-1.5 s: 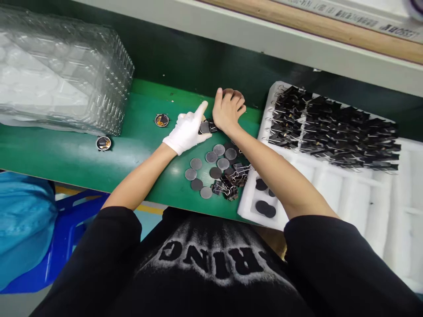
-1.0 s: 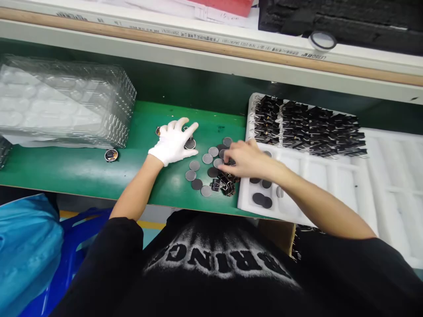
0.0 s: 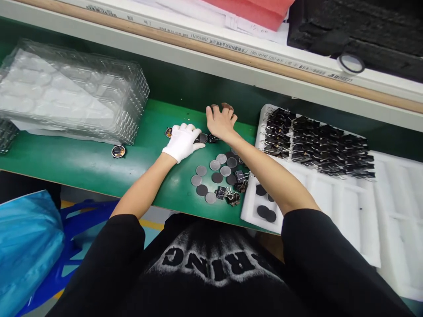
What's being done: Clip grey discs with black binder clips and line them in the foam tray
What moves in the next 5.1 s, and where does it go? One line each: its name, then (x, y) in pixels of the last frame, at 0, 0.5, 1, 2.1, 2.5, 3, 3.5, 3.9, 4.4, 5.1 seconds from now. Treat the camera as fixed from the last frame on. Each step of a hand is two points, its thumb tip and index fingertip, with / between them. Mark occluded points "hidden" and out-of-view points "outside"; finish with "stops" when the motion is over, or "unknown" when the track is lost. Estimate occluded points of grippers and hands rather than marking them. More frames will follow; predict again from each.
grey disc: (202, 138) (206, 136) (206, 137) (385, 172) (354, 172) hidden hidden hidden hidden hidden
black binder clip: (195, 138) (199, 137) (201, 139) (373, 171) (345, 170) hidden hidden hidden hidden hidden
black binder clip: (212, 138) (214, 138) (212, 138) (396, 175) (363, 175) hidden hidden hidden hidden hidden
round black and copper component: (169, 133) (169, 133) (169, 133) (169, 133) (169, 133) (169, 133) (190, 132) (195, 139) stops
grey disc: hidden hidden hidden (277, 185) (277, 185) (279, 190) (240, 150) (202, 139) (196, 136) (196, 135)
left hand: (203, 144)/(198, 134) (206, 143)/(201, 132) (208, 144)/(204, 132) (206, 124)/(207, 138) (207, 125)/(206, 136) (154, 122)/(155, 111) (195, 138)/(190, 126) (198, 145)/(197, 125) (199, 142)/(198, 125) (199, 143)/(196, 118)
right hand: (209, 107)/(211, 107) (218, 109)/(216, 107) (217, 109)/(216, 109) (390, 172)/(392, 166) (358, 178)/(357, 170) (295, 195)/(284, 188) (248, 159)/(244, 150) (207, 144)/(202, 136) (210, 150)/(205, 145) (219, 147)/(219, 140)

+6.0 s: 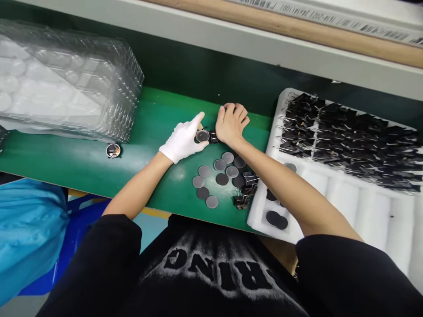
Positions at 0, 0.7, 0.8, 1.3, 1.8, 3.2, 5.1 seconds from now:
grey disc: (202, 136) (201, 134) (202, 138) (206, 130) (209, 130) (216, 130) (387, 186)
black binder clip: (213, 137) (212, 131) (203, 132) (201, 138) (201, 131) (209, 129) (375, 183)
black binder clip: hidden hidden hidden (230, 165) (221, 131) (224, 130) (403, 190)
left hand: (204, 142)/(204, 113) (208, 142)/(201, 111) (207, 144)/(195, 111) (201, 144)/(197, 121) (202, 140)/(201, 124) (211, 137)/(210, 122) (195, 129)/(200, 132)
right hand: (222, 106)/(223, 107) (224, 98)/(221, 100) (218, 134)/(217, 133) (235, 162)/(237, 166) (216, 115)/(227, 113) (236, 93)/(231, 97) (403, 196)/(414, 186)

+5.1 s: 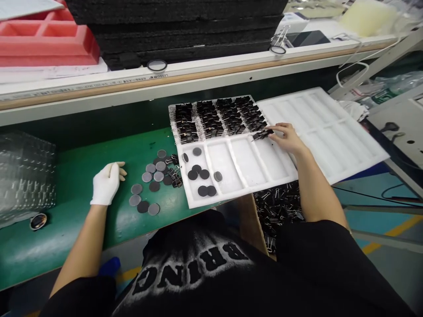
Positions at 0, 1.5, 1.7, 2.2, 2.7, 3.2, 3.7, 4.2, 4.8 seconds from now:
round black and copper component: (38, 221) (127, 165) (128, 166) (128, 167) (126, 170) (121, 170) hidden hidden hidden
grey disc: hidden (134, 161) (131, 163) (130, 164) (128, 168) (123, 168) (129, 168) (137, 164) (129, 169)
black binder clip: hidden hidden hidden hidden (174, 177) (135, 157) (142, 160) (147, 159) (127, 162)
left hand: (116, 166)/(125, 165) (138, 167)/(128, 160) (138, 168)/(129, 159) (137, 169)/(131, 158) (133, 174)/(129, 160) (130, 172)/(124, 164) (134, 171)/(126, 164) (141, 167)/(133, 162) (132, 166)/(118, 166)
right hand: (270, 134)/(269, 127) (129, 165)/(134, 159) (130, 167)/(134, 157) (151, 178)/(146, 173) (179, 180)/(180, 182) (137, 154)/(141, 155) (119, 140)/(125, 139) (132, 135)/(137, 133) (129, 140)/(138, 141)

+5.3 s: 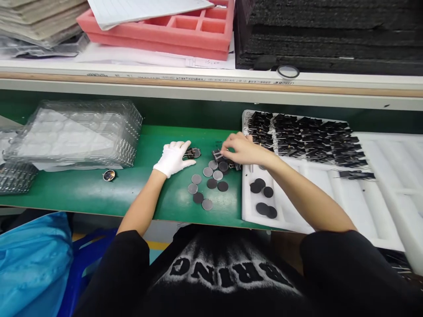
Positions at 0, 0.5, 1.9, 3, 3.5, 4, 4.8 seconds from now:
grey disc: (196, 152) (191, 150) (189, 150) (373, 184) (357, 183) stops
black binder clip: (189, 154) (186, 151) hidden (360, 182) (348, 183) stops
black binder clip: (218, 155) (204, 149) hidden (386, 186) (368, 184) stops
round black and copper component: (109, 175) (109, 175) (109, 175) (109, 175) (109, 175) (106, 179) (201, 152)
left hand: (193, 159)/(190, 146) (190, 156)/(186, 147) (189, 142)/(191, 148) (192, 135)/(194, 136) (189, 142)/(192, 141) (120, 174)/(98, 173) (207, 159)/(199, 150)
right hand: (220, 152)/(221, 157) (191, 124)/(198, 124) (196, 138)/(195, 134) (380, 189)/(378, 181) (368, 182)/(371, 173) (304, 198)/(316, 183) (227, 158)/(223, 148)

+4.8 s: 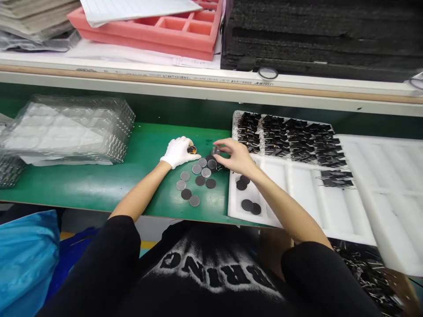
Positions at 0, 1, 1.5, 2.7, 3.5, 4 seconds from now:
grey disc: (216, 151) (193, 150) (192, 148) stops
black binder clip: hidden hidden (227, 165) (199, 147) stops
left hand: (198, 157)/(190, 148) (199, 156)/(192, 147) (197, 153)/(192, 144) (189, 152)/(187, 145) (194, 153)/(193, 146) (193, 153)/(192, 146)
right hand: (214, 156)/(211, 146) (195, 152)/(189, 149) (231, 163)/(227, 165) (190, 135)/(195, 135) (200, 122)/(200, 122) (198, 120)/(199, 119)

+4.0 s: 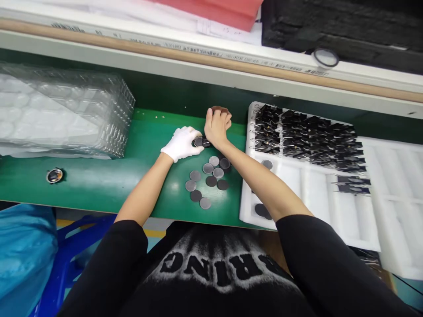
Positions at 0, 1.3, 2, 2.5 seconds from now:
round black and copper component: (198, 143) hidden (210, 143) (210, 143)
grey disc: (198, 141) (192, 140) (210, 141) (210, 141)
black binder clip: (206, 142) (199, 139) (217, 137) (217, 137)
grey disc: (205, 203) (205, 203) (205, 203) (224, 191)
dark grey disc: (196, 195) (196, 195) (196, 195) (214, 187)
left hand: (201, 148)/(200, 139) (197, 143)/(196, 130) (190, 151)/(195, 136) (214, 196)/(226, 165)
right hand: (210, 110)/(210, 108) (221, 164)/(217, 162) (217, 167)/(216, 155) (223, 167)/(220, 164)

